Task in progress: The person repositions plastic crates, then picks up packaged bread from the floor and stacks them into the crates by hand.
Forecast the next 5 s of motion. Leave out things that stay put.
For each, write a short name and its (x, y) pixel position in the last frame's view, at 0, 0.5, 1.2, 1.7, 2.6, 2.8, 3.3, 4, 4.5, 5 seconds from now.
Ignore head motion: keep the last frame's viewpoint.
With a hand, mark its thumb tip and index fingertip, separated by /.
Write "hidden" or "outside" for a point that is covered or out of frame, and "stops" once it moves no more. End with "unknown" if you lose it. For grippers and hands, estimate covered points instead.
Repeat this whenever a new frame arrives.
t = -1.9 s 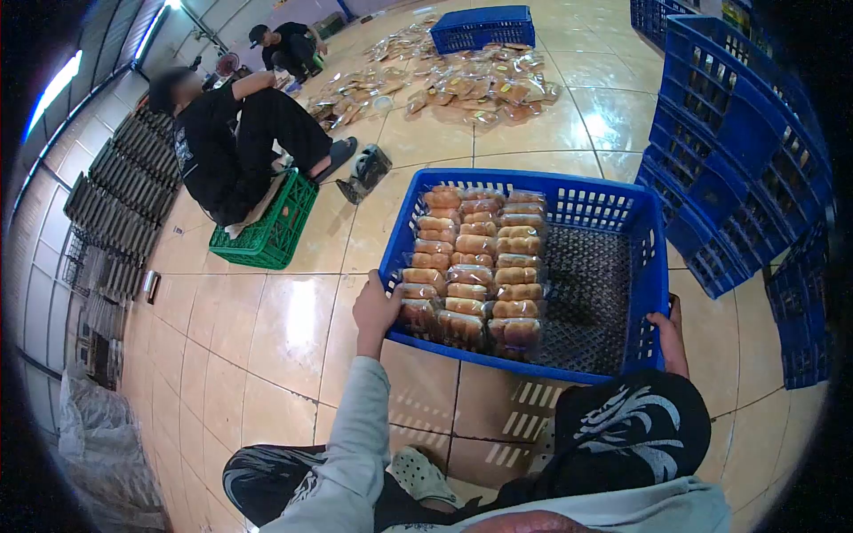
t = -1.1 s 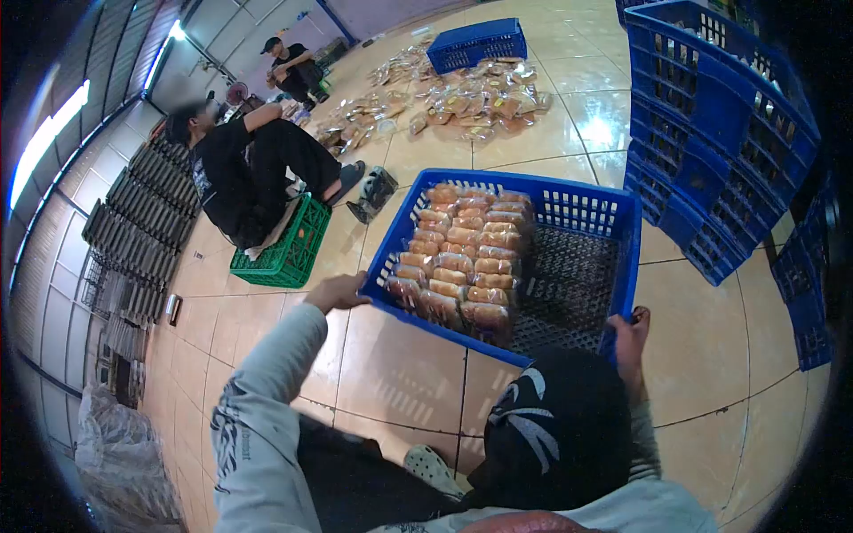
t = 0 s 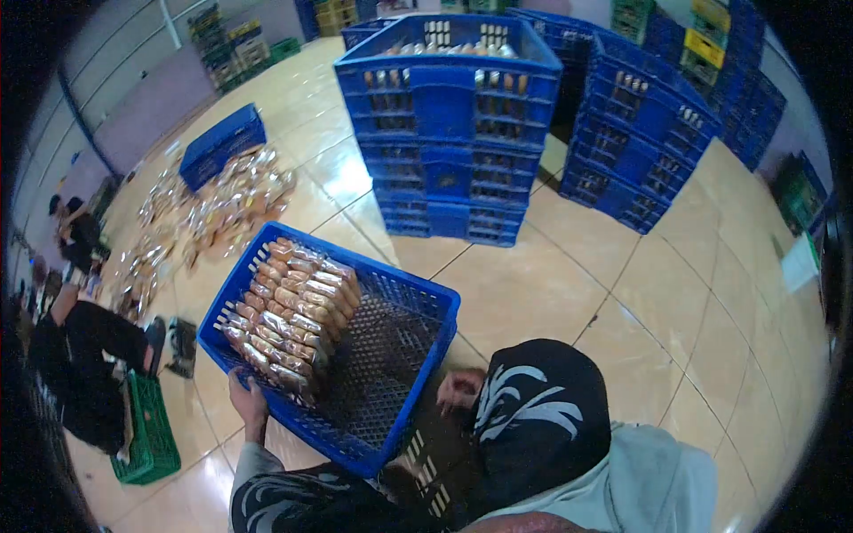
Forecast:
single blue crate partly filled with bread: (331, 344) (310, 282) (268, 317) (239, 359) (231, 319) stops
stack of blue bread crates: (446, 133) (446, 133) (446, 133) (446, 133) (428, 122) (434, 102) (440, 93) (432, 87) stops
left hand: (250, 380)/(241, 368) (225, 289)/(208, 275) (207, 365)/(194, 358) (228, 442)/(209, 438) (398, 75)/(383, 60) (408, 73)/(390, 59) (451, 72)/(434, 66) (451, 78)/(443, 57) stops
right hand: (432, 393)/(432, 384) (389, 331)/(393, 311) (359, 301)/(352, 281) (388, 344)/(388, 339) (489, 77)/(499, 78) (499, 76)/(509, 80) (514, 65)/(515, 66) stops

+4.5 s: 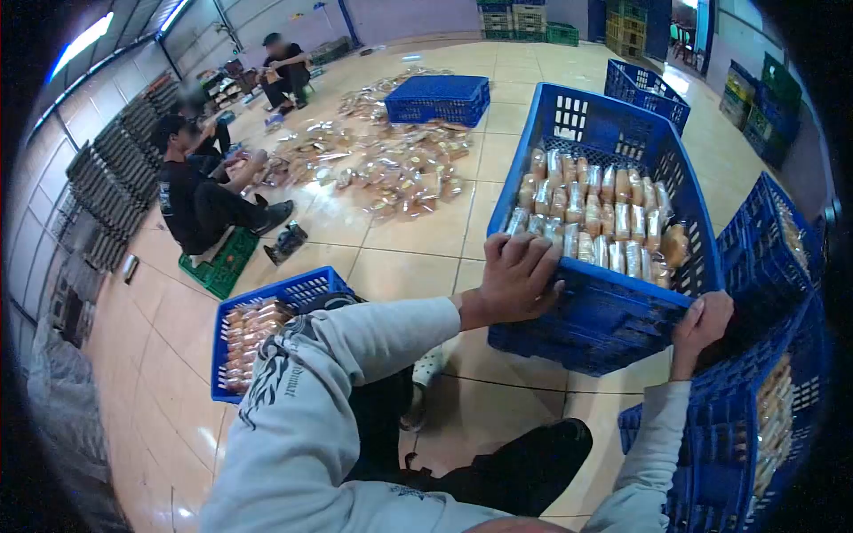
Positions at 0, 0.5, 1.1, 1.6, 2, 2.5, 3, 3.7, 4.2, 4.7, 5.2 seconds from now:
stack of blue bread crates: (602, 240) (599, 238) (594, 241) (597, 231) (608, 211) (594, 171) (594, 142) stops
stack of blue bread crates: (740, 440) (740, 440) (740, 440) (740, 440) (740, 440) (740, 440) (740, 440) (737, 480) (711, 434) (683, 330) (664, 261)
left hand: (560, 284)/(562, 247) (559, 287)/(560, 250) (555, 286)/(562, 249) (558, 276)/(561, 244) (581, 209)/(580, 181) (597, 137)/(589, 116) (686, 362)/(712, 338) (726, 478)/(741, 456) outside (638, 461)/(644, 449) (631, 325)/(624, 314)
right hand: (703, 299)/(703, 301) (705, 300)/(709, 294) (712, 305)/(714, 297) (706, 297)/(708, 292) (697, 222)/(699, 221) (667, 142)/(674, 145) (596, 481)/(597, 474) unknown

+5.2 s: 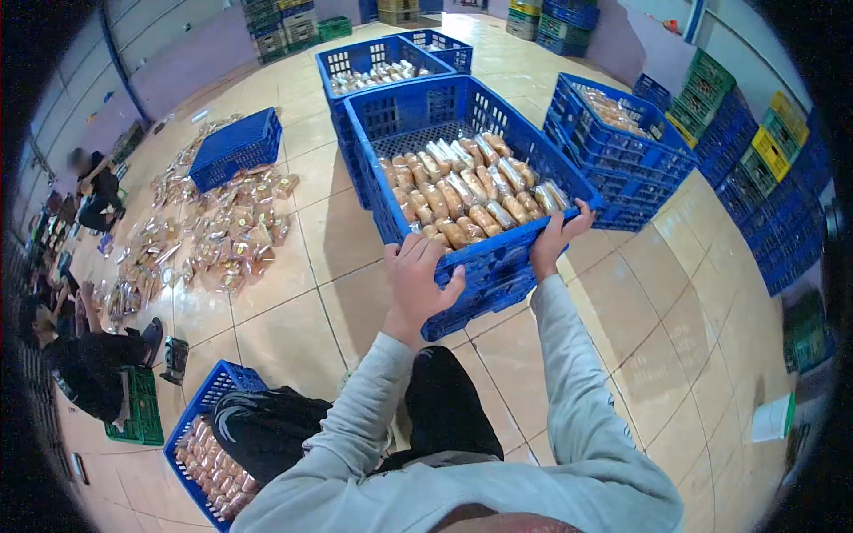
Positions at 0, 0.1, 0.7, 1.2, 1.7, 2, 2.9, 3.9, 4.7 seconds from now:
stack of blue bread crates: (467, 200) (458, 198) (410, 161) (389, 137) (390, 67) stops
stack of blue bread crates: (616, 149) (616, 149) (616, 149) (589, 148) (591, 130) (583, 154) (533, 240) (450, 218) (454, 197)
left hand: (455, 264)/(444, 260) (440, 248)/(429, 252) (444, 163)/(427, 143) (411, 124)/(406, 96) (450, 259)/(443, 244) (484, 269)/(480, 267) (483, 279)/(464, 268) (371, 326)/(367, 311) (380, 342)/(374, 320)
right hand: (559, 210)/(579, 203) (548, 202)/(569, 197) (463, 140)/(494, 135) (583, 127)/(604, 115) (602, 133)/(605, 118) (609, 171)/(610, 153) (643, 323)/(648, 295) (526, 217)/(518, 217) (515, 210)/(509, 212)

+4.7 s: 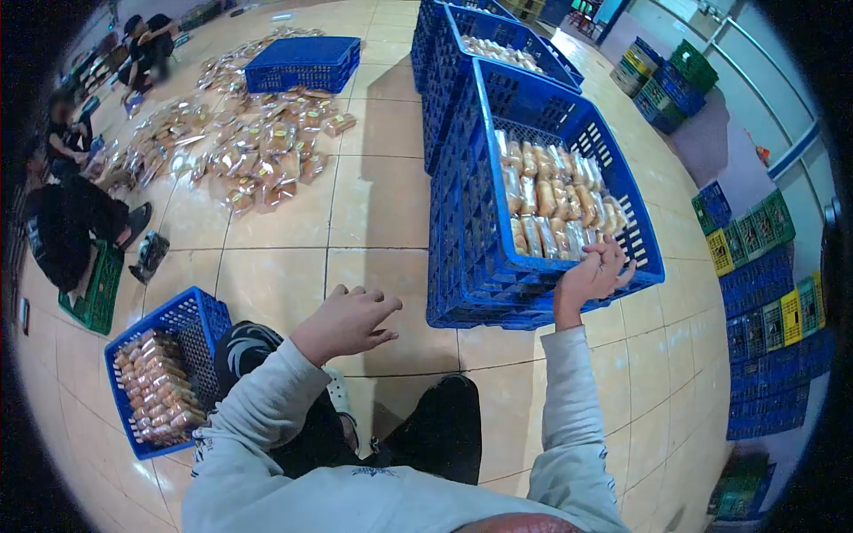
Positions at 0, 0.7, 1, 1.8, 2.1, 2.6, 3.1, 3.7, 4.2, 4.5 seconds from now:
single blue crate partly filled with bread: (171, 373) (171, 373) (171, 373) (171, 373) (171, 373) (171, 373) (171, 373) (183, 404) (185, 439) (192, 459)
stack of blue bread crates: (536, 207) (539, 224) (507, 217) (518, 181) (530, 168) (507, 170) stops
left hand: (391, 336)/(393, 308) (453, 369)/(460, 345) (435, 409)/(441, 386) (429, 407)/(438, 382) (431, 378)/(436, 354) (426, 383)/(424, 360) (269, 394)/(273, 365) (255, 419)/(250, 415) (242, 511)/(240, 498) (207, 523)/(211, 516)
right hand: (596, 250)/(589, 249) (584, 239)/(589, 233) (586, 223)/(590, 216) (576, 163)/(584, 162) (577, 144)/(584, 145) (544, 242)/(551, 231) (469, 467)/(473, 463) (434, 385)/(436, 374) (234, 429)/(243, 419) (250, 511)/(262, 511)

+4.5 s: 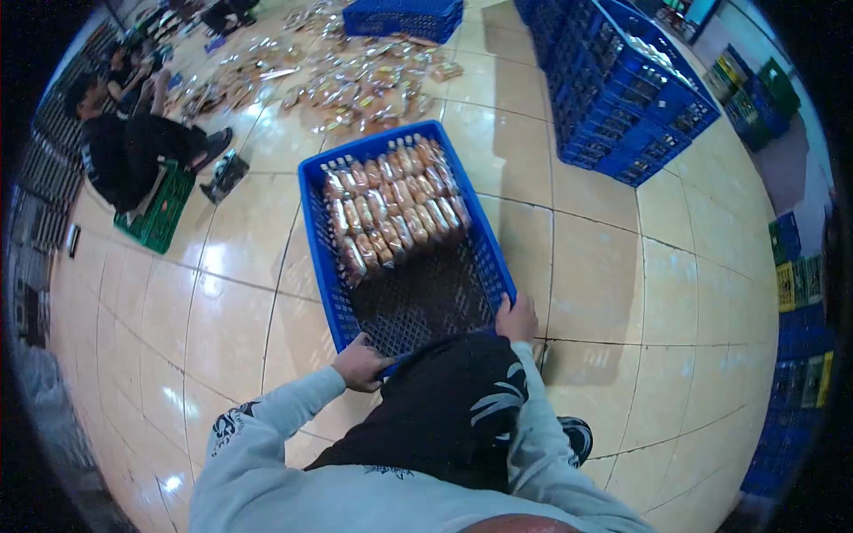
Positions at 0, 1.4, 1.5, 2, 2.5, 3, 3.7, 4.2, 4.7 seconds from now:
single blue crate partly filled with bread: (407, 247) (437, 287) (439, 287) (445, 269) (439, 256) (462, 225) (479, 206) (501, 160) (506, 141)
stack of blue bread crates: (549, 20) hidden hidden outside hidden hidden hidden outside hidden
stack of blue bread crates: (626, 96) (626, 96) (626, 96) (492, 41) (503, 72) (529, 74) (549, 77) (562, 42) (558, 39)
left hand: (356, 395)/(370, 378) (335, 392)/(341, 375) (336, 391)/(342, 374) (352, 385)/(352, 373) (352, 355)/(350, 344) (394, 301)/(393, 282) (408, 258)/(407, 243) (442, 201)/(441, 188) (461, 171)/(455, 162)
right hand: (488, 312)/(499, 313) (504, 394)/(509, 401) (504, 390)/(509, 397) (507, 384)/(513, 391) (496, 360)/(505, 365) (509, 299)/(515, 304) (513, 275)/(516, 284) (545, 215)/(550, 222) (550, 190)/(555, 200)

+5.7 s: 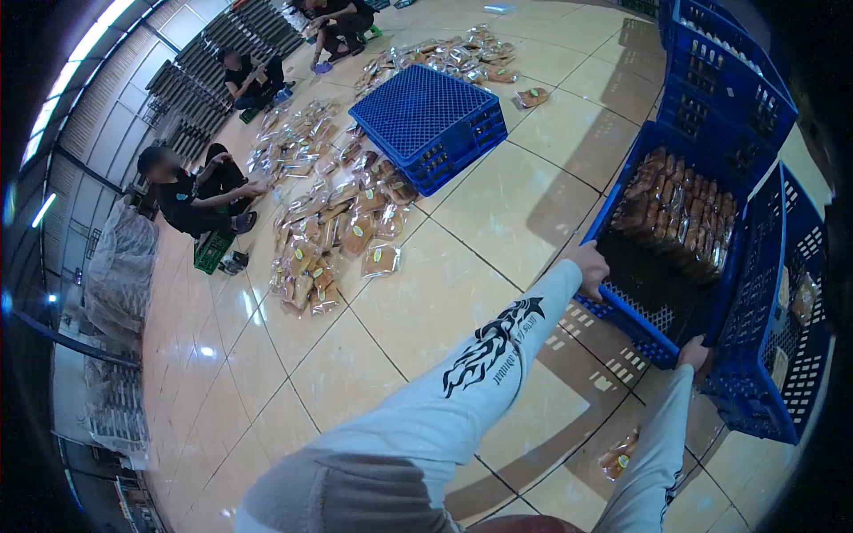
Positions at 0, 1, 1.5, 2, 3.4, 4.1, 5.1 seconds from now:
single blue crate partly filled with bread: (664, 243) (675, 213) (690, 212) (689, 201) (690, 212) (656, 241) (600, 292)
left hand: (596, 303)/(591, 282) (621, 263)/(617, 243) (617, 261)/(613, 241) (618, 261)/(611, 244) (609, 268)/(611, 253) (577, 293)/(576, 273) (534, 354)/(541, 337)
right hand: (702, 335)/(700, 348) (710, 298)/(707, 305) (716, 289)/(713, 298) (723, 285)/(724, 301) (720, 295)/(720, 312) (565, 451)/(578, 456) (468, 528)/(474, 530)

